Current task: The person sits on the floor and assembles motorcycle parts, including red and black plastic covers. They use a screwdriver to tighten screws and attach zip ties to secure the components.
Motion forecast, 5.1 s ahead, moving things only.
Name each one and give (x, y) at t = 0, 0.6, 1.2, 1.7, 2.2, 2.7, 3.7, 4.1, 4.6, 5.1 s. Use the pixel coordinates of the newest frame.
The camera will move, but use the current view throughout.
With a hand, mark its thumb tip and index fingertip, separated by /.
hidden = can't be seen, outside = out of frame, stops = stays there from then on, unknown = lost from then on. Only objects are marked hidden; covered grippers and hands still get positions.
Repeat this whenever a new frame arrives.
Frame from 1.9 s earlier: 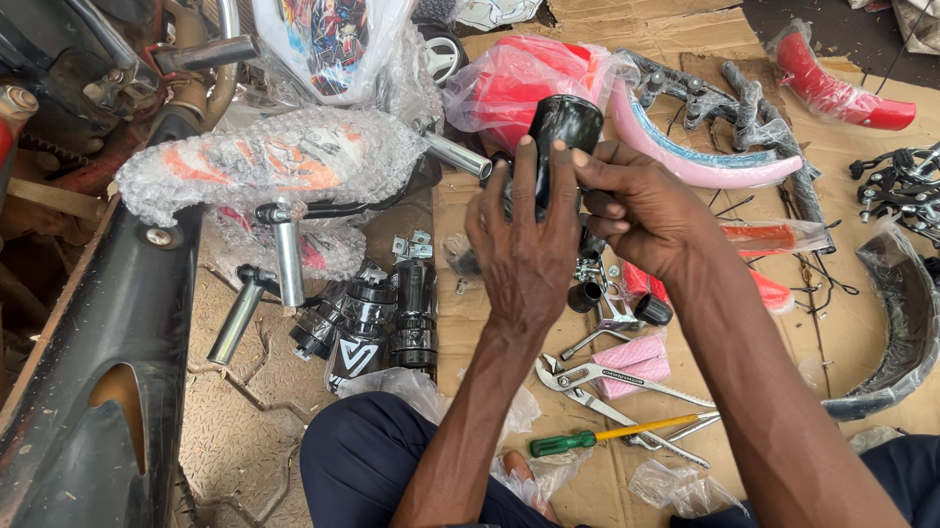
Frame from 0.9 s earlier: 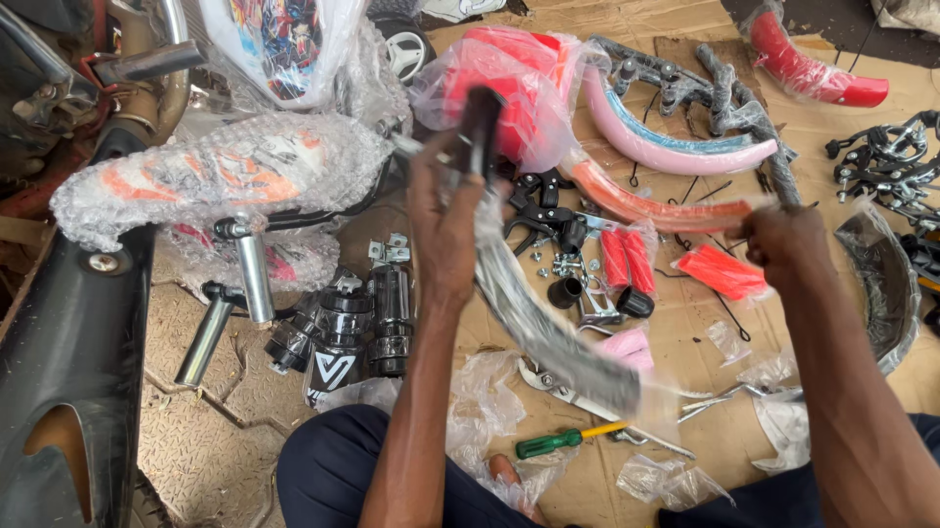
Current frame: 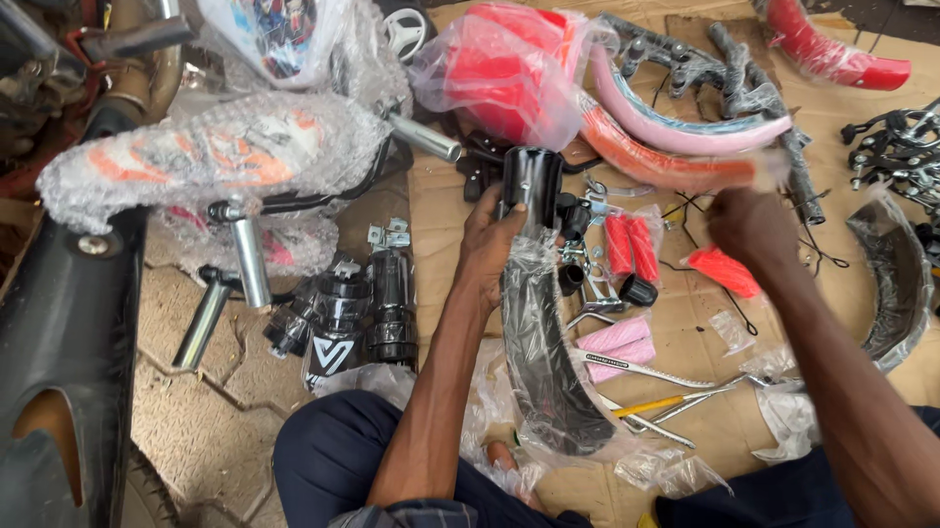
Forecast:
black plastic-wrapped mudguard with bare glossy tip: (535, 315) (541, 322) (552, 333) (547, 328) (560, 333) (559, 331) (530, 315) stops
black wire mudguard stay: hidden hidden (528, 269) (811, 139) (698, 201) (664, 225) (568, 264) (560, 262) stops
left hand: (528, 212)/(524, 187) (563, 252)/(567, 225) (572, 259)/(581, 233) (573, 269)/(579, 235) (589, 275)/(599, 246) (580, 256)/(587, 248) (537, 250)/(536, 260) stops
right hand: (713, 217)/(716, 210) (658, 270)/(642, 263) (551, 294)/(558, 268) (761, 188)/(760, 209) (672, 215)/(667, 221) (636, 242)/(630, 245) (585, 227)/(578, 222) (557, 248)/(548, 239) stops

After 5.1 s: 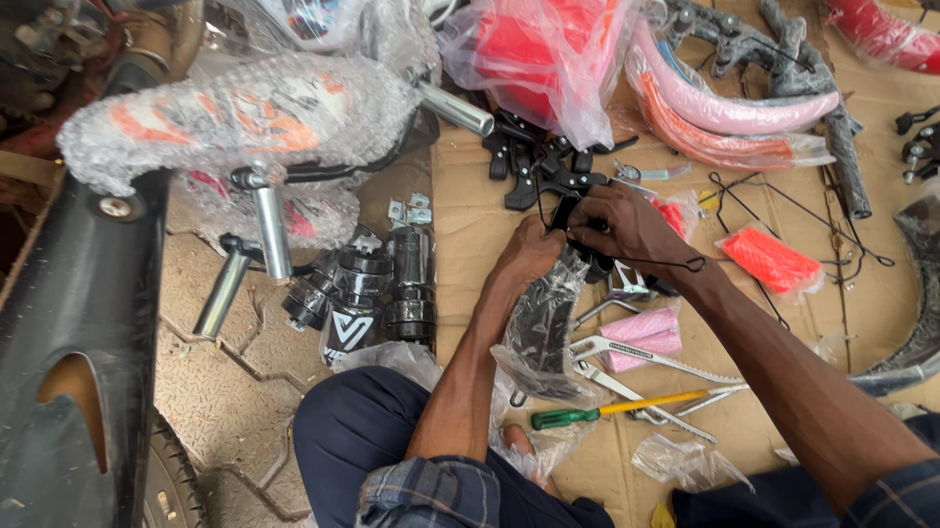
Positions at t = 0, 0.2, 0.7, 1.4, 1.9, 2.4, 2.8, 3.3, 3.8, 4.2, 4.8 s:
black plastic-wrapped mudguard with bare glossy tip: (548, 304) (545, 308) (547, 302) (547, 299) (546, 301) (548, 303) (546, 309) (648, 168) (584, 187) (533, 157) (545, 159)
black wire mudguard stay: (580, 246) (577, 245) (578, 242) (576, 243) (577, 242) (578, 245) (561, 208) (543, 197) (518, 182) (475, 164) (489, 176)
yellow screwdriver with green handle: (617, 408) (617, 408) (617, 408) (617, 408) (617, 408) (617, 408) (617, 408) (617, 408) (617, 408) (617, 408) (681, 341)
left hand: (559, 234)/(555, 238) (557, 232)/(555, 235) (560, 229)/(556, 232) (558, 230)/(557, 229) (561, 231)/(559, 229) (562, 229)/(558, 223) (583, 198)/(589, 190) (644, 192)/(594, 124) (609, 214)/(611, 144) (556, 166)/(563, 126) (564, 182)/(568, 136)
right hand: (576, 236)/(576, 226) (579, 236)/(571, 225) (580, 234)/(568, 224) (572, 243)/(576, 222) (579, 238)/(574, 225) (579, 234)/(580, 225) (599, 196)/(617, 147) (660, 33)/(667, 14) (552, 105)/(606, 73) (633, 184)/(630, 192) (682, 325)/(675, 269)

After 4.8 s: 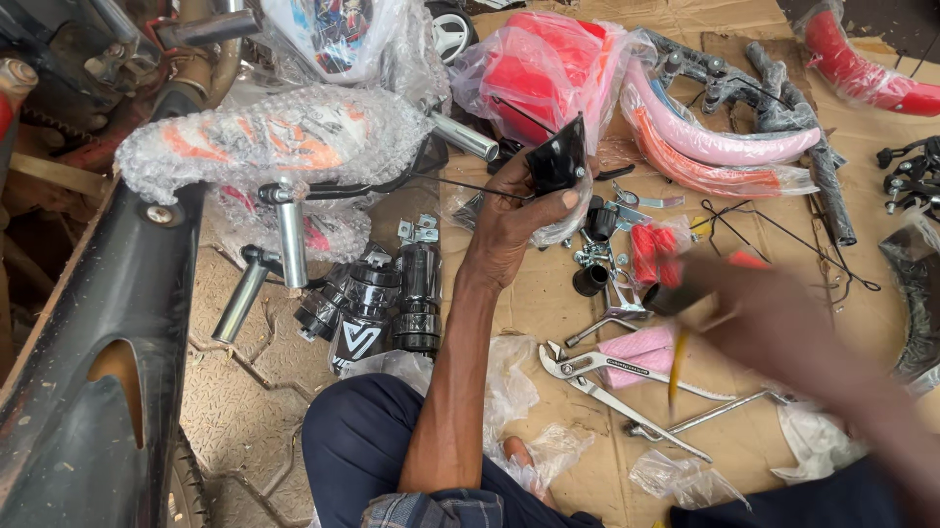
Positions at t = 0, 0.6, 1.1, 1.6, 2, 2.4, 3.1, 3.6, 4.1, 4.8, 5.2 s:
black plastic-wrapped mudguard with bare glossy tip: (555, 179) (545, 183) (537, 177) (538, 181) (545, 181) (547, 180) (560, 182) (564, 194) (562, 210) (562, 204) (543, 208)
black wire mudguard stay: (507, 192) (494, 191) (486, 192) (492, 194) (495, 190) (499, 191) (513, 192) (560, 139) (568, 141) (565, 139) (547, 139)
yellow screwdriver with green handle: (679, 349) (736, 252) (725, 263) (741, 265) (759, 252) (744, 259) (761, 271) (767, 288) (756, 319) stops
left hand: (572, 198)/(575, 160) (572, 198)/(562, 169) (571, 194)/(562, 164) (572, 197)/(562, 168) (579, 196)/(568, 171) (582, 195)/(573, 167) (582, 197)/(581, 170) (544, 162)/(591, 166) (563, 165)/(593, 184) (565, 169)/(589, 178) (536, 173)/(565, 169)
right hand: (678, 329)/(671, 279) (774, 327)/(774, 261) (791, 335)/(775, 274) (797, 322)/(782, 265) (826, 313)/(811, 267) (816, 317)/(803, 266) (831, 326)/(815, 284) (824, 338)/(820, 310) (807, 384)/(799, 341) (808, 389)/(800, 350) (807, 375)/(779, 336)

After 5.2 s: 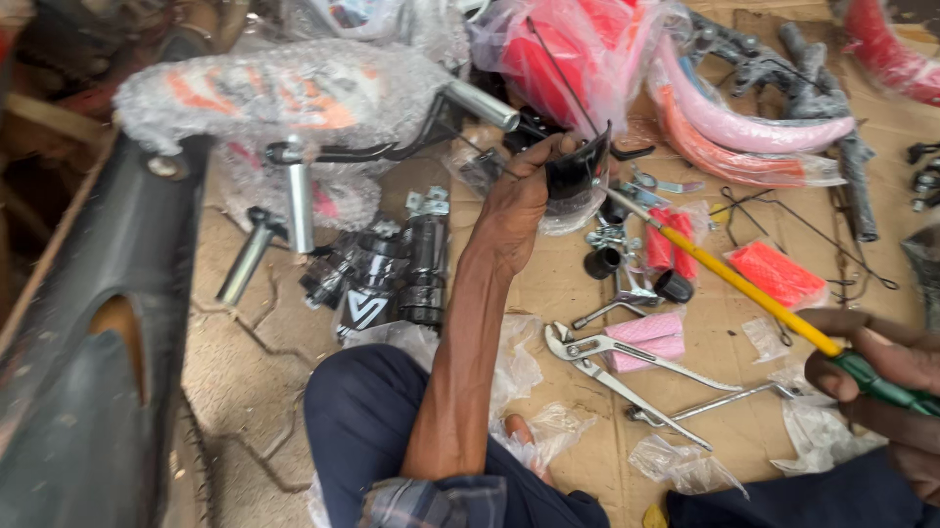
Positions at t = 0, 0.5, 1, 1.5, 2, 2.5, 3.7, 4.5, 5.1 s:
black plastic-wrapped mudguard with bare glossy tip: (570, 188) (546, 195) (543, 192) (543, 190) (545, 192) (543, 191) (599, 198) hidden hidden
black wire mudguard stay: (580, 114) (553, 118) (552, 113) (547, 113) (549, 119) (547, 115) (590, 113) hidden hidden
yellow screwdriver with green handle: (778, 311) (695, 310) (703, 321) (687, 324) (694, 326) (679, 314) (680, 365) (614, 355) (614, 355)
left hand: (566, 150)/(596, 148) (557, 146)/(581, 160) (550, 142)/(578, 157) (542, 142)/(577, 166) (538, 137)/(574, 164) (545, 147)/(578, 170) (576, 133)/(623, 157) (654, 168)/(649, 147) (586, 221)/(585, 200)
right hand: (826, 376)/(799, 335) (762, 376)/(758, 336) (787, 357)/(763, 385) (738, 403)/(743, 353) (779, 397)/(729, 376) (736, 389)/(737, 345) (685, 394)/(687, 370) unknown

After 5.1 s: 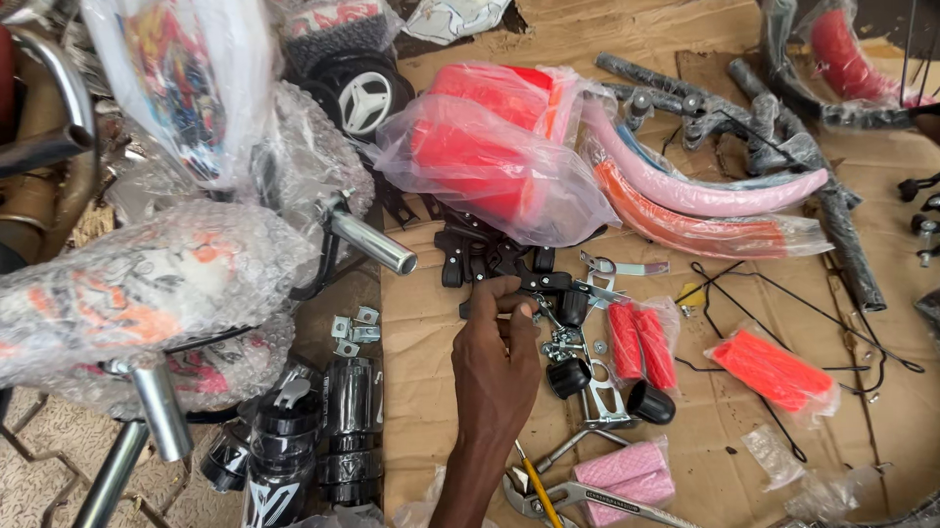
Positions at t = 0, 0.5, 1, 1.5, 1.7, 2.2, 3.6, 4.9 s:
black mudguard fully wrapped in plastic: (930, 311) (930, 311) (704, 283) (486, 257) (505, 233) (482, 244) (757, 351) hidden
blue plastic-wrapped mudguard: (668, 167) (668, 167) (668, 167) (668, 167) (668, 167) (668, 167) (668, 167) (621, 185)
pink plastic-wrapped mudguard: (686, 197) (686, 197) (686, 197) (686, 197) (686, 197) (686, 197) (686, 197) (634, 212)
left hand: (518, 309)/(515, 286) (531, 276)/(524, 254) (513, 244)/(526, 249) (544, 249)/(503, 224) (547, 257)/(478, 208) (539, 247)/(460, 220) (604, 348)/(587, 286) (547, 271)/(541, 264)

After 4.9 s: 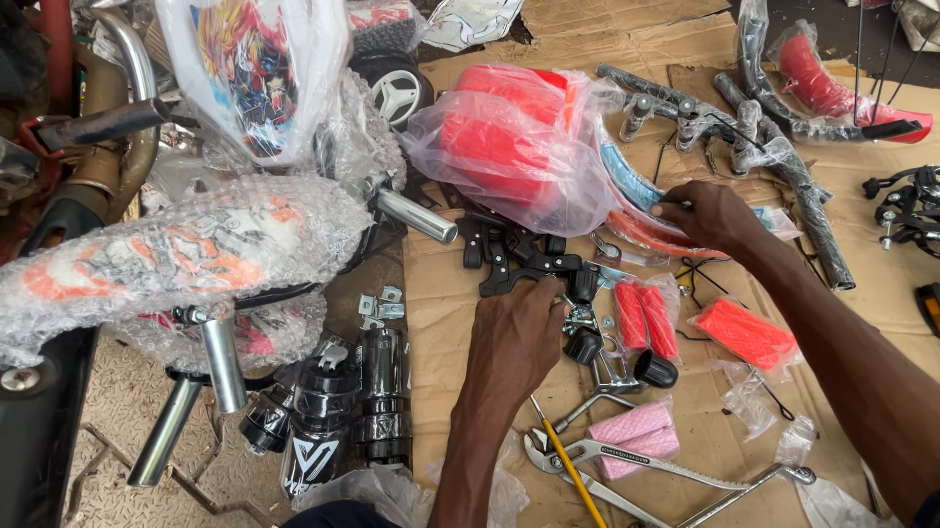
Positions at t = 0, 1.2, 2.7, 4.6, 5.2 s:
yellow screwdriver with green handle: (580, 491) (580, 491) (629, 500) (580, 203) (547, 246)
blue plastic-wrapped mudguard: (646, 194) (477, 386) (451, 366) (478, 389) (476, 378)
pink plastic-wrapped mudguard: (661, 224) (675, 272) stops
left hand: (562, 305)/(555, 296) (400, 276)/(457, 245) (443, 288)/(468, 258) (530, 287)/(542, 273) (493, 264)/(506, 248)
right hand: (652, 216)/(662, 211) (584, 403)/(557, 393) outside/(601, 509) outside outside/(599, 16)

